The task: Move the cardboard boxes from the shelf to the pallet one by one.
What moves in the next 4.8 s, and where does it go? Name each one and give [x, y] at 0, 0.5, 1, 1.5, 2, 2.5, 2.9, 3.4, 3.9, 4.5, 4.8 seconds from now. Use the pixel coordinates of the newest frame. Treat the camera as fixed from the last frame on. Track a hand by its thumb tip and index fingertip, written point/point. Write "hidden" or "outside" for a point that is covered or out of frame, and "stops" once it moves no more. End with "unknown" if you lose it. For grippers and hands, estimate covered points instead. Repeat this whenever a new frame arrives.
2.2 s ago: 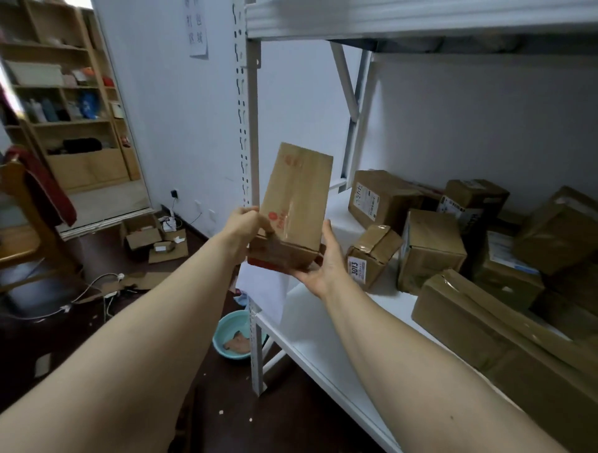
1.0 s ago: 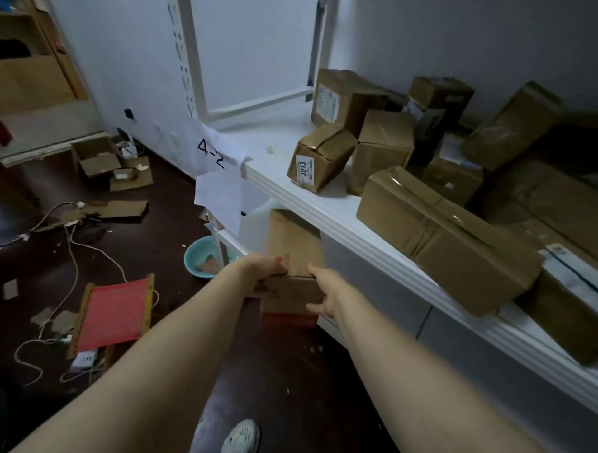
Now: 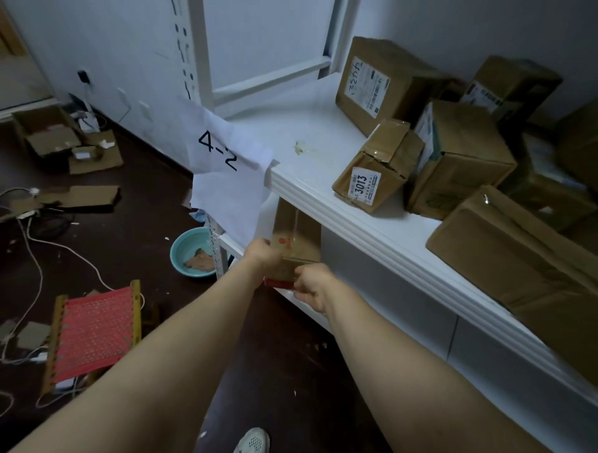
cardboard box with red print: [293, 245] [365, 261] stops
long narrow cardboard box labeled 3003: [523, 271] [523, 271] [495, 265] [507, 254] outside outside outside outside outside outside outside
left hand: [278, 254]/[275, 249] [348, 185]/[364, 194] [521, 199]/[491, 201] [494, 155]/[463, 164] outside outside outside outside outside outside outside
right hand: [299, 285]/[289, 269] [353, 250]/[342, 245] [572, 243]/[575, 218] [587, 292]/[592, 240] outside outside outside outside outside outside outside

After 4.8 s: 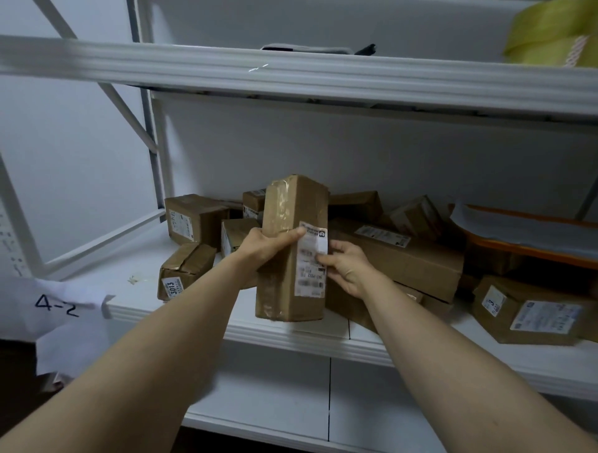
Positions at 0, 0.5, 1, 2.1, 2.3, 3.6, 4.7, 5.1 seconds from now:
long narrow cardboard box labeled 3003: [293, 249] [239, 258] [138, 370] [223, 366] [220, 366] [222, 380] stops
cardboard box with teal patch and white label: [237, 235] [237, 235] [237, 235] [237, 235] [237, 235] [229, 249] [239, 233] [266, 242]
left hand: [305, 227]/[286, 237] [232, 253]/[234, 260] [112, 369]/[117, 384] [210, 401]/[199, 386] [200, 403]/[193, 399] [212, 278]/[183, 252] [216, 219]/[219, 235] [243, 229]/[251, 247]
right hand: [315, 259]/[318, 244] [241, 243]/[237, 252] [146, 398]/[159, 409] [223, 391]/[230, 376] [226, 399]/[222, 389] [229, 255]/[254, 233] [252, 230]/[275, 225] [304, 234]/[290, 248]

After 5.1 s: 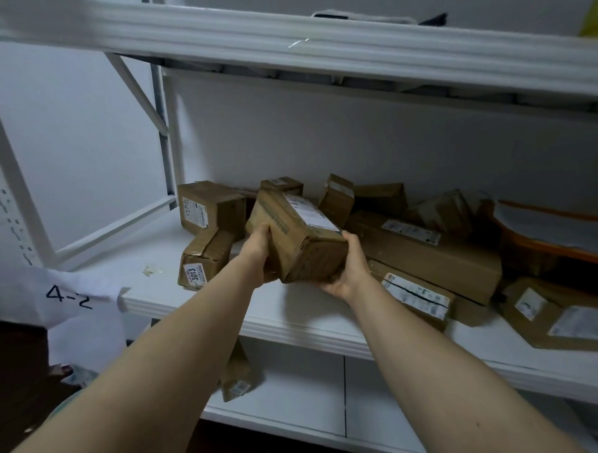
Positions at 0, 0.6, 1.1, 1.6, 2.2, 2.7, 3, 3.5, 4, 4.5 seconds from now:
cardboard box with teal patch and white label: [297, 237] [332, 222] [434, 211] [499, 238] [585, 184] outside [585, 183] [560, 193] stops
orange tray lined with white paper: [549, 229] [549, 229] [549, 229] [549, 229] [549, 229] outside outside outside outside outside
left hand: [271, 223]/[277, 242] [324, 221]/[313, 231] [456, 219]/[435, 223] [521, 238]/[482, 236] [519, 177]/[505, 189] [512, 202]/[499, 206] [511, 205]/[496, 203] [513, 210]/[487, 199] [509, 216]/[490, 213] [518, 231]/[501, 223]
right hand: [337, 230]/[320, 244] [387, 239]/[350, 248] [500, 234]/[452, 236] [549, 262]/[524, 260] outside outside [576, 171]/outside [536, 177]/[580, 176] [555, 161]/outside outside

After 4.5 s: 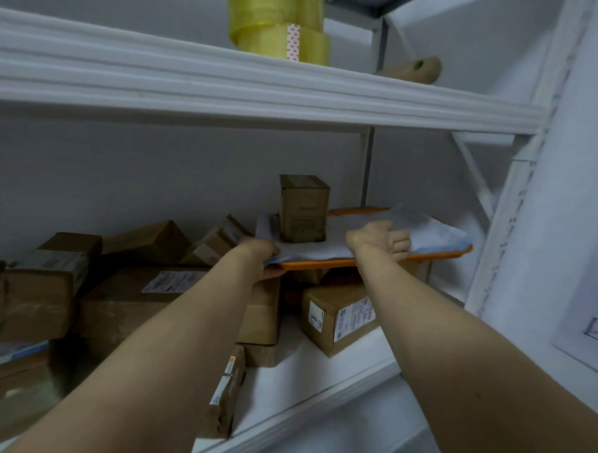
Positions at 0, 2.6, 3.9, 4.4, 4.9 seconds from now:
cardboard box with teal patch and white label: [304, 208] hidden hidden outside outside
orange tray lined with white paper: [360, 236] hidden hidden outside outside

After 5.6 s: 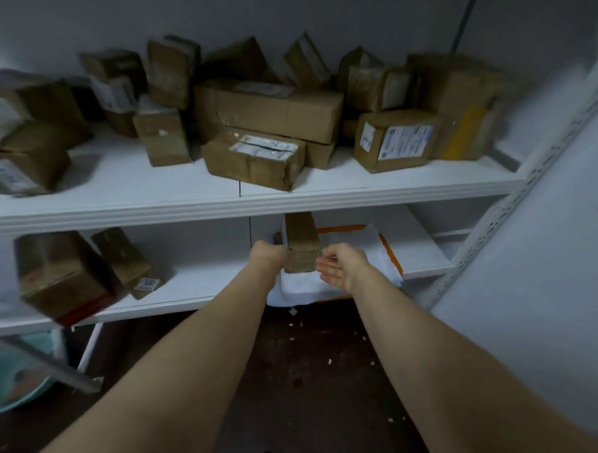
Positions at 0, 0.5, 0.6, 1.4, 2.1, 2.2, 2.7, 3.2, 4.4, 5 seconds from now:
flat cardboard box with split white label: [254, 159] [254, 159] [254, 159] [256, 161] [225, 145] [225, 143] [233, 140] [306, 188] [382, 265] [344, 246]
left hand: [284, 255]/[281, 258] [236, 189]/[232, 188] [226, 172]/[227, 175] [222, 140]/[208, 152] [176, 102]/[162, 126] [174, 104]/[163, 125] [178, 98]/[177, 124] [258, 139]/[256, 169] [318, 242]/[309, 250] [299, 253]/[303, 241]
right hand: [324, 256]/[320, 257] [289, 185]/[287, 186] [284, 175]/[282, 174] [279, 154]/[284, 158] [263, 117]/[265, 151] [260, 117]/[263, 151] [260, 151]/[264, 144] [340, 176]/[342, 182] [394, 252]/[398, 261] [337, 249]/[348, 251]

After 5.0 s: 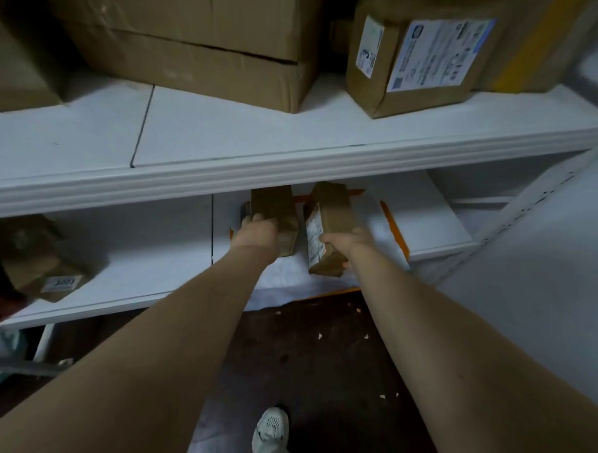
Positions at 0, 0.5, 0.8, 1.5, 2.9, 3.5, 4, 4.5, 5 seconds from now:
cardboard box with teal patch and white label: [275, 219] [269, 218] [268, 219] [270, 236] stops
flat cardboard box with split white label: [330, 229] [305, 218] [304, 218] [309, 234] stops
large long cardboard box with white label: [192, 47] [192, 47] [192, 47] [192, 47] [183, 29] [189, 36] [180, 54] [208, 82] [231, 110]
left hand: [263, 244]/[271, 223] [266, 245]/[270, 237] [261, 244]/[269, 229] [262, 208]/[252, 184] [181, 19]/outside outside outside outside/[174, 69] [154, 37]/[171, 95]
right hand: [318, 237]/[335, 237] [291, 232]/[314, 213] [309, 236]/[317, 209] [292, 208]/[286, 203] outside outside outside outside/[298, 35] [352, 82]/[316, 121]

